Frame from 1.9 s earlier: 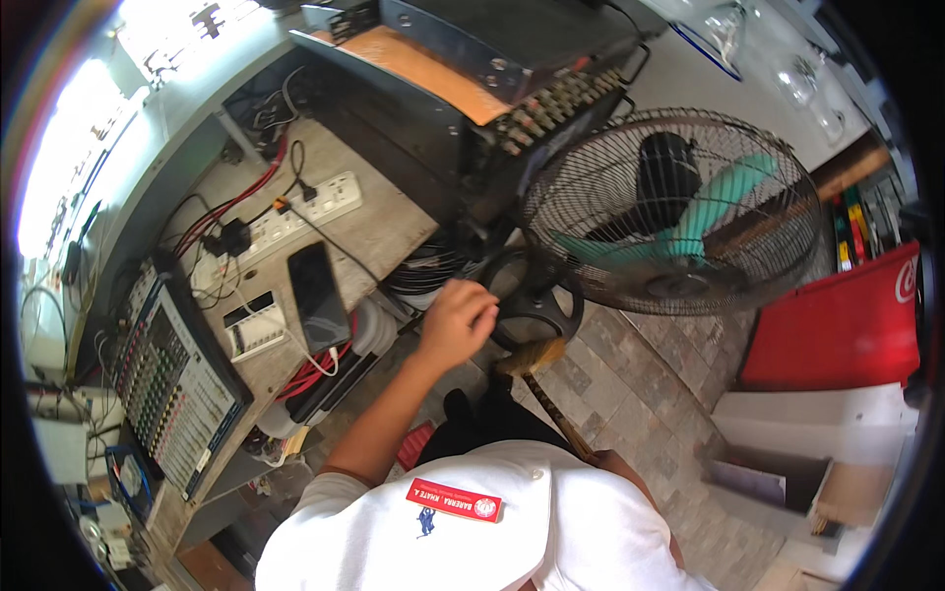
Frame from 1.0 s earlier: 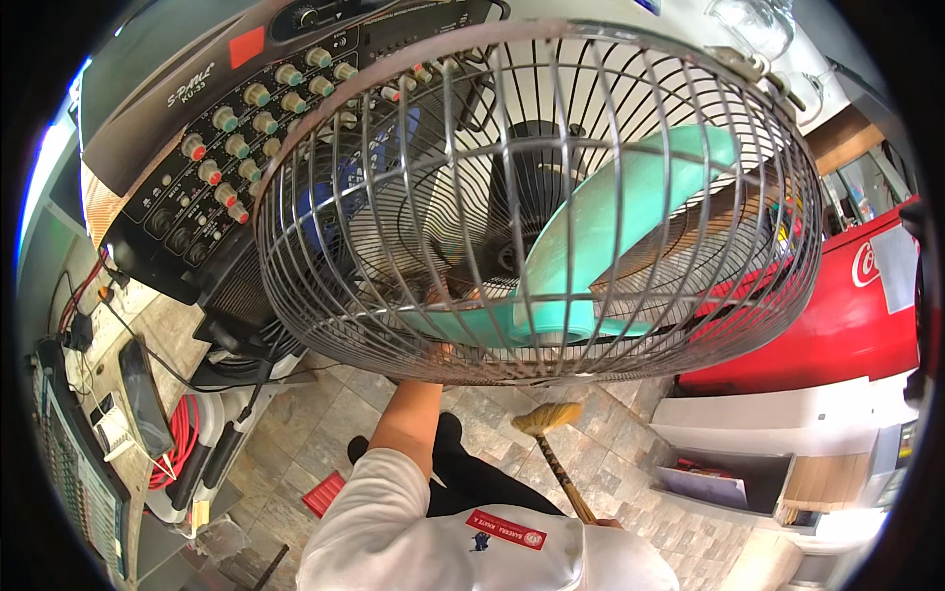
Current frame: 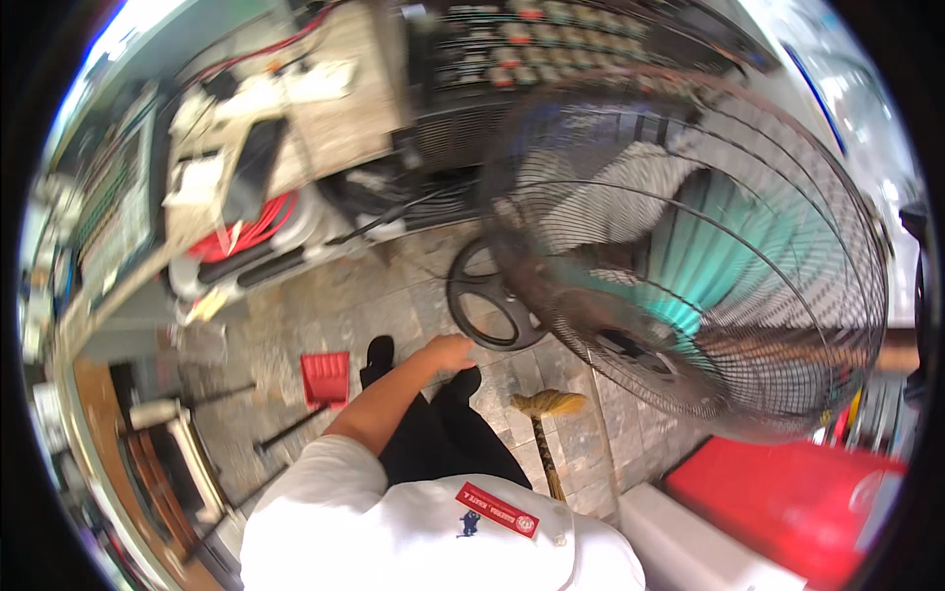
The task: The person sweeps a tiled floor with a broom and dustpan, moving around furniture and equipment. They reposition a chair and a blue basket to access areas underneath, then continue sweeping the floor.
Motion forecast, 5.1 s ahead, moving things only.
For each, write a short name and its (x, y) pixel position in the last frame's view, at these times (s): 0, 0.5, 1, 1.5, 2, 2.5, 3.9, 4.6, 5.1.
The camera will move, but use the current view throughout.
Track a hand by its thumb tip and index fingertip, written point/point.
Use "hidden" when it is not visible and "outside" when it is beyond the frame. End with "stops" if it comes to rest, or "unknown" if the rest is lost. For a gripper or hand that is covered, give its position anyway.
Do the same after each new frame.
yellow grass broom: (542, 443) (475, 416) (302, 405) (239, 332) (272, 340) (294, 332) (421, 472) (427, 446) (476, 528)
red long-handled dustpan: (325, 380) (325, 380) (327, 386) (295, 408) (286, 439) (287, 417) (292, 388) (308, 384) (334, 389)
left hand: (473, 366)/(468, 350) (267, 446)/(244, 438) (294, 445)/(288, 439) (273, 490)/(270, 486) (255, 499)/(255, 499) (241, 493)/(240, 489) (233, 434)/(231, 425) (243, 431)/(239, 422) (263, 419)/(257, 410)
right hand: (569, 508)/(567, 508) (552, 488)/(549, 484) (372, 447)/(379, 450) (266, 328)/(272, 336) (318, 356)/(324, 359) (337, 345)/(338, 356) (414, 527)/(414, 523) (434, 500)/(430, 504) (451, 588)/(450, 580)

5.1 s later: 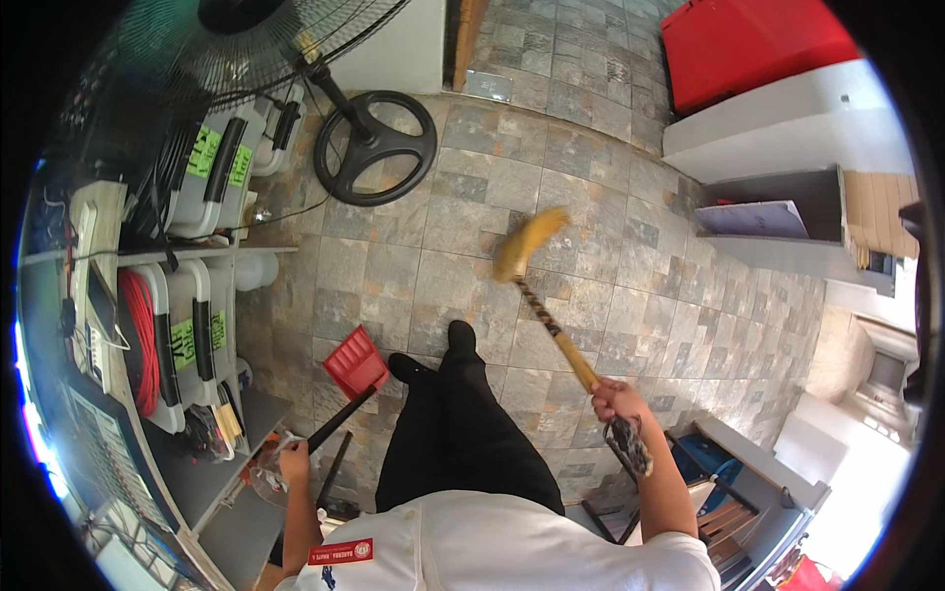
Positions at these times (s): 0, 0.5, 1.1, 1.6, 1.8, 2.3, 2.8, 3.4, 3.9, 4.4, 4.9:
yellow grass broom: (537, 307) (472, 288) (606, 313) (341, 301) (409, 304) (349, 307) (284, 253) (271, 212) (270, 221) (381, 302) (373, 300)
red long-handled dustpan: (357, 365) (358, 352) (358, 323) (311, 355) (297, 358) (288, 339) (300, 329) (301, 325) (301, 332) (303, 336) (302, 349)
left hand: (303, 442)/(299, 443) (301, 433)/(295, 430) (291, 412)/(285, 409) (258, 422)/(255, 418) (253, 421)/(249, 416) (255, 413)/(252, 408) (254, 412)/(250, 407) (255, 416)/(253, 412) (259, 416)/(256, 411) (258, 411)/(254, 404) (252, 402)/(248, 395)
right hand: (594, 389)/(586, 383) (532, 327)/(535, 334) (628, 401)/(624, 392) (396, 326)/(393, 329) (468, 346)/(470, 353) (431, 361)/(430, 358) (333, 282)/(336, 285) (324, 210)/(324, 214) (326, 241)/(329, 245) (403, 369)/(399, 367) (428, 340)/(425, 345)

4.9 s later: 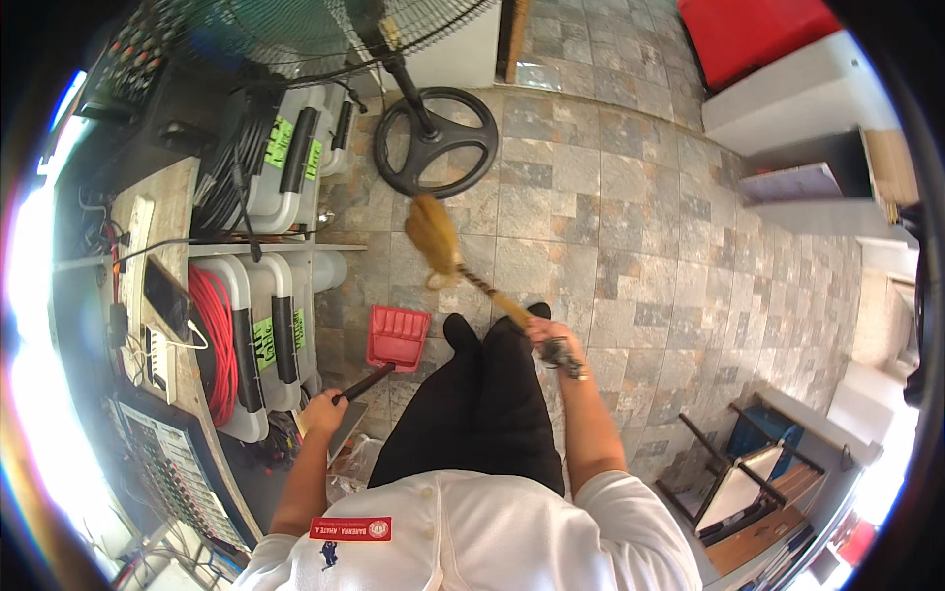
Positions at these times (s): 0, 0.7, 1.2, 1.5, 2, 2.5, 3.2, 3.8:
yellow grass broom: (477, 281) (595, 297) (669, 301) (713, 282) (568, 163) (680, 219) (599, 113) (579, 149)
red long-handled dustpan: (397, 340) (447, 306) (494, 267) (500, 245) (474, 229) (457, 226) stops
black pedestal fan with teal blades: (340, 24) (340, 24) (340, 24) (340, 24) (340, 24) (340, 24) outside outside
left hand: (346, 400)/(339, 394) (374, 361)/(368, 351) (400, 316)/(393, 308) (399, 295)/(395, 286) (391, 264)/(384, 258) (393, 283)/(384, 272) (381, 102)/(372, 104) (364, 86)/(361, 93)
right hand: (536, 315)/(534, 320) (614, 405)/(609, 395) (688, 355)/(683, 351) (698, 323)/(698, 321) (598, 224)/(589, 220) (684, 264)/(683, 263) (649, 213)/(648, 199) (639, 238)/(635, 226)

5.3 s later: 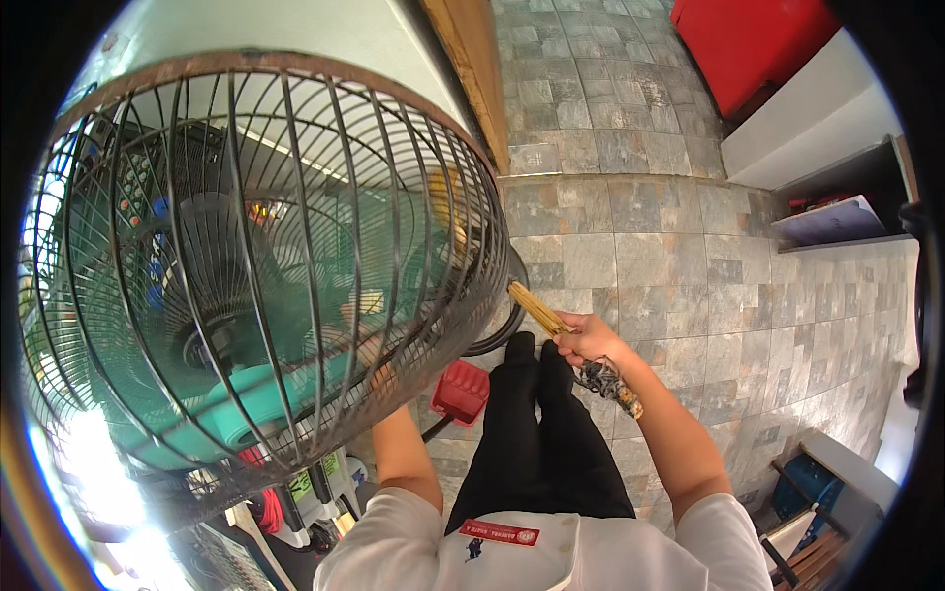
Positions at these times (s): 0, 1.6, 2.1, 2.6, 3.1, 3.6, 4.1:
yellow grass broom: (517, 293) (469, 215) (407, 249) (588, 218) (582, 228) (711, 257) (690, 258)
black pedestal fan with teal blades: (266, 303) hidden hidden (283, 418) (276, 370) (270, 223) (262, 205)
right hand: (557, 343)/(546, 319) (508, 250)/(508, 255) (458, 253)/(458, 256) (637, 251)/(639, 254) (638, 260)/(639, 265) (749, 329)/(744, 325) (727, 315)/(729, 322)

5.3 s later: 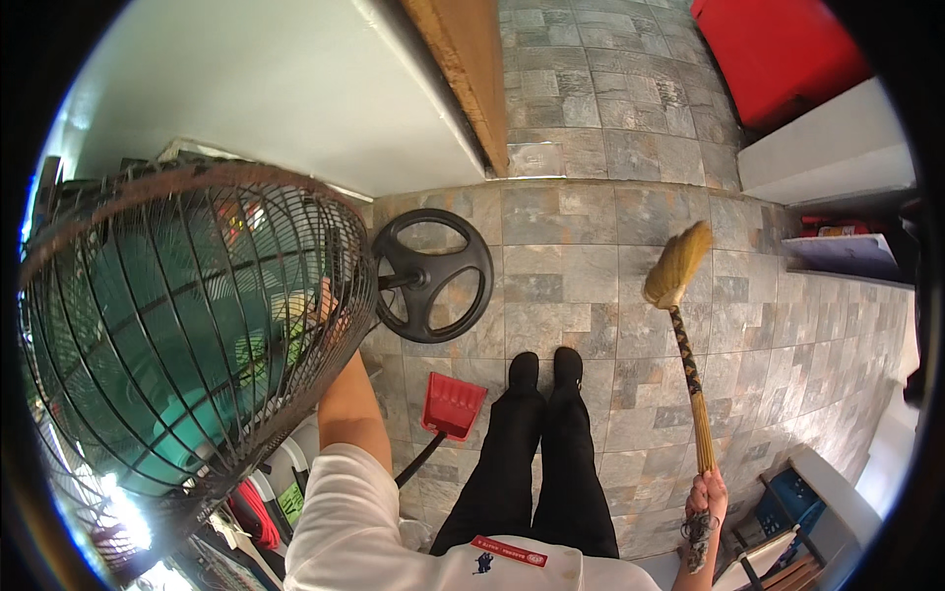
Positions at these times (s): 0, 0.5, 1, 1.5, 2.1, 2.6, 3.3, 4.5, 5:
yellow grass broom: (685, 352) (590, 350) (635, 368) (675, 409) (496, 463) (741, 435) (623, 317) (796, 304) (842, 279)
red long-handled dustpan: (452, 408) (452, 408) (452, 408) (451, 409) (433, 451) (461, 457) (525, 361) (591, 310) (677, 304)
black pedestal fan with teal blades: (207, 340) (229, 301) (228, 336) stops
left hand: (325, 279)/(326, 282) (333, 258)/(332, 266) (388, 437)/(368, 426) (397, 491)/(383, 478) (404, 546)/(397, 541) (411, 539)/(397, 535) (452, 451)/(440, 446) (530, 379)/(509, 360) (655, 373)/(629, 344)
right hand: (710, 472)/(709, 459) (630, 489)/(632, 461) (670, 444)/(669, 449) (670, 510)/(673, 515) (538, 495)/(542, 500) (729, 461)/(725, 470) (632, 380)/(627, 385) (784, 341)/(782, 342) (831, 328)/(829, 331)

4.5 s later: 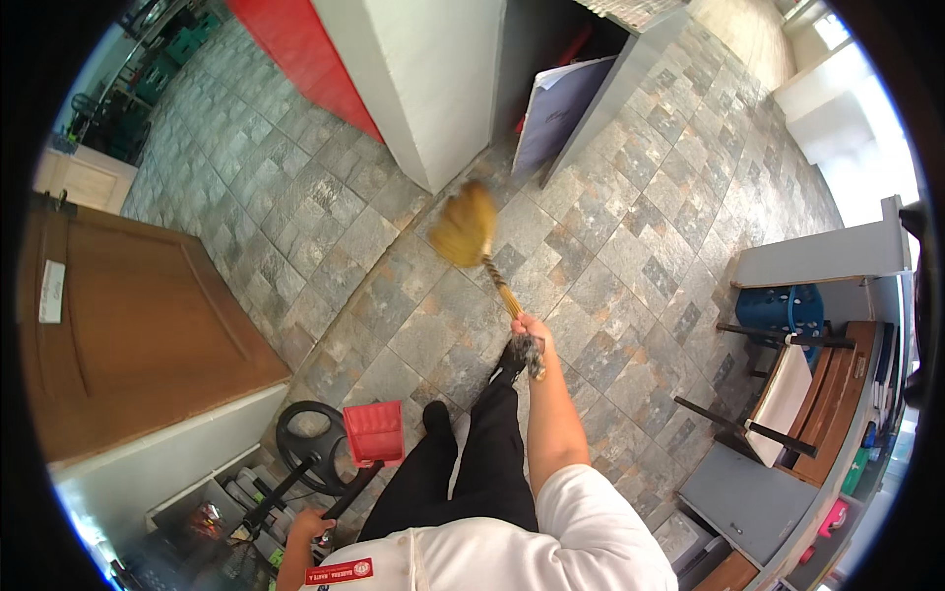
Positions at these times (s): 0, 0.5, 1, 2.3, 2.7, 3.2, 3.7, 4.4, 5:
yellow grass broom: (495, 273) (508, 199) (500, 188) (677, 228) (614, 282) (676, 303) (687, 338) (457, 502) (620, 385)
red long-handled dustpan: (374, 433) (422, 372) (436, 358) (444, 331) (446, 337) (484, 291) (490, 291) (479, 299) (466, 299)
left hand: (336, 522)/(327, 516) (364, 487)/(348, 476) (370, 474)/(354, 463) (363, 447)/(349, 437) (369, 424)/(356, 413) (384, 393)/(369, 376) (382, 346)/(376, 336) (384, 282)/(386, 272) (367, 281)/(372, 267)
right hand: (515, 313)/(513, 317) (545, 253)/(544, 258) (547, 249)/(545, 250) (677, 273)/(675, 271) (658, 382)/(649, 366) (684, 342)/(682, 347) (665, 448)/(674, 431) (437, 507)/(430, 511) (553, 446)/(546, 447)

